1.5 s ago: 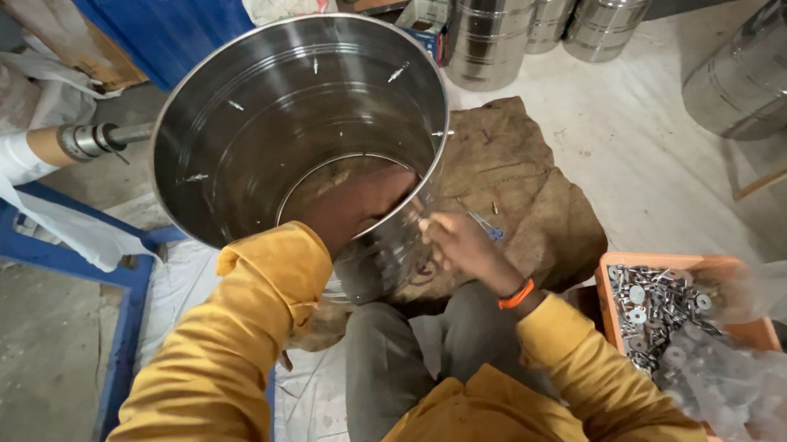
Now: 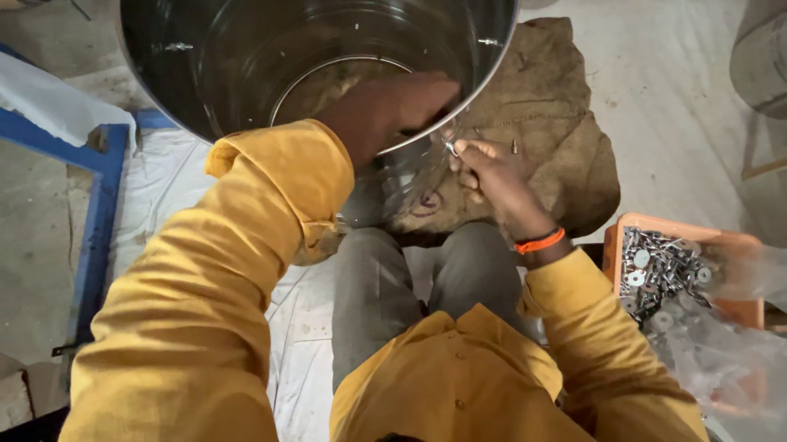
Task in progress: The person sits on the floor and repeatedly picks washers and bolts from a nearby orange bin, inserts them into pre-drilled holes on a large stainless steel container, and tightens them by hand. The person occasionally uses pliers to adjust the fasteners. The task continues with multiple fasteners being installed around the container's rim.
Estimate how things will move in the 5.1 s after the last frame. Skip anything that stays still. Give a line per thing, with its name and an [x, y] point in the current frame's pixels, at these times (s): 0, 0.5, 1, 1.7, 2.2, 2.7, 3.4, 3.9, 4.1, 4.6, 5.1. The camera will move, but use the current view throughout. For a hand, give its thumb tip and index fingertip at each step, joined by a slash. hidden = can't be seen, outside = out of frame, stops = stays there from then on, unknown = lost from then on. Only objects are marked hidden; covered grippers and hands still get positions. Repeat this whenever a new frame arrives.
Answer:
large stainless steel drum: [326, 76] [326, 76] [326, 76] [324, 82] [324, 90] [335, 97] [369, 108] [386, 112] [436, 131] stops
steel bolt: [451, 149] [448, 148] [444, 147] [242, 148] stops
small white washer: hidden hidden hidden hidden hidden hidden hidden hidden hidden [530, 303] [484, 294]
left hand: [446, 123]/[450, 110] [443, 117]/[447, 111] [448, 120]/[441, 115] [261, 165]/[229, 136] [438, 109]/[389, 123] [313, 154]/[293, 153] [252, 136]/[254, 140] [273, 139]/[272, 139] [388, 205]/[387, 192] [525, 302]/[520, 304] [481, 292]/[484, 287]
right hand: [456, 144]/[454, 169] [458, 149]/[455, 169] [451, 160]/[460, 154] [487, 266]/[489, 260] [491, 275]/[491, 270] [696, 292]/[694, 293] [653, 288]/[663, 285] [678, 293]/[681, 292] [696, 306]/[692, 303] [533, 318]/[551, 296] [684, 300]/[679, 300]

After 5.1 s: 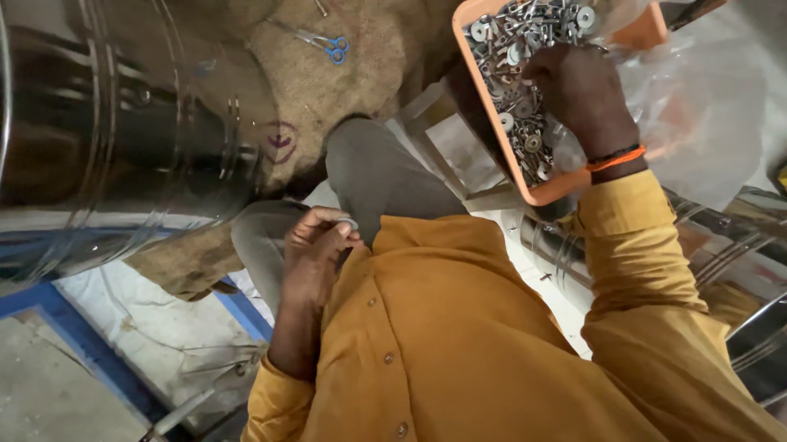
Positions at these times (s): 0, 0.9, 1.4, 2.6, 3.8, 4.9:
steel bolt: hidden hidden hidden [361, 209] [342, 197] [277, 157]
small white washer: [349, 225] [347, 222] [346, 220] [327, 203] [333, 192] [289, 158]
left hand: [345, 225]/[344, 218] [344, 223]/[343, 223] [343, 222]/[344, 222] [316, 205]/[336, 209] [330, 202]/[330, 207] [278, 227]/[288, 217]
right hand: [534, 70]/[531, 73] [535, 65]/[541, 52] [523, 96]/[528, 97] [351, 224]/[342, 206] [355, 198]/[354, 189] [295, 156]/[290, 145]

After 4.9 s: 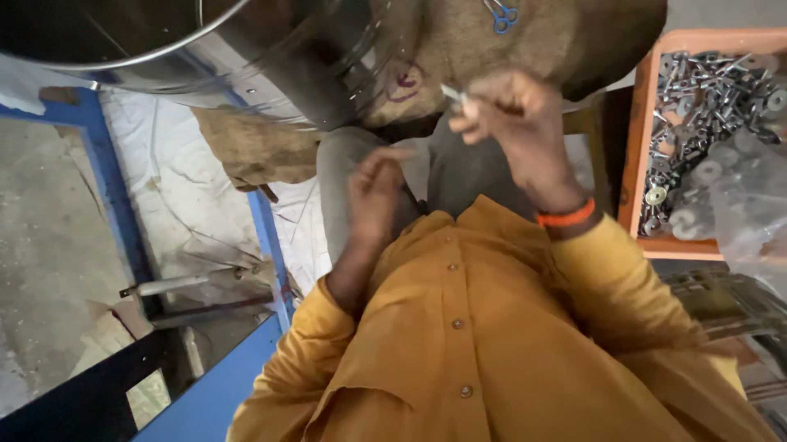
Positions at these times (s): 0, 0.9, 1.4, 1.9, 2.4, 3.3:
steel bolt: [454, 95] [421, 27] outside outside outside outside
small white washer: [464, 101] [423, 28] outside outside outside outside
left hand: [398, 161]/[410, 156] [348, 202]/[350, 194] [345, 207]/[348, 194] [245, 113]/[241, 85] outside outside
right hand: [472, 102]/[472, 89] outside outside [383, 11]/outside [374, 5]/outside outside

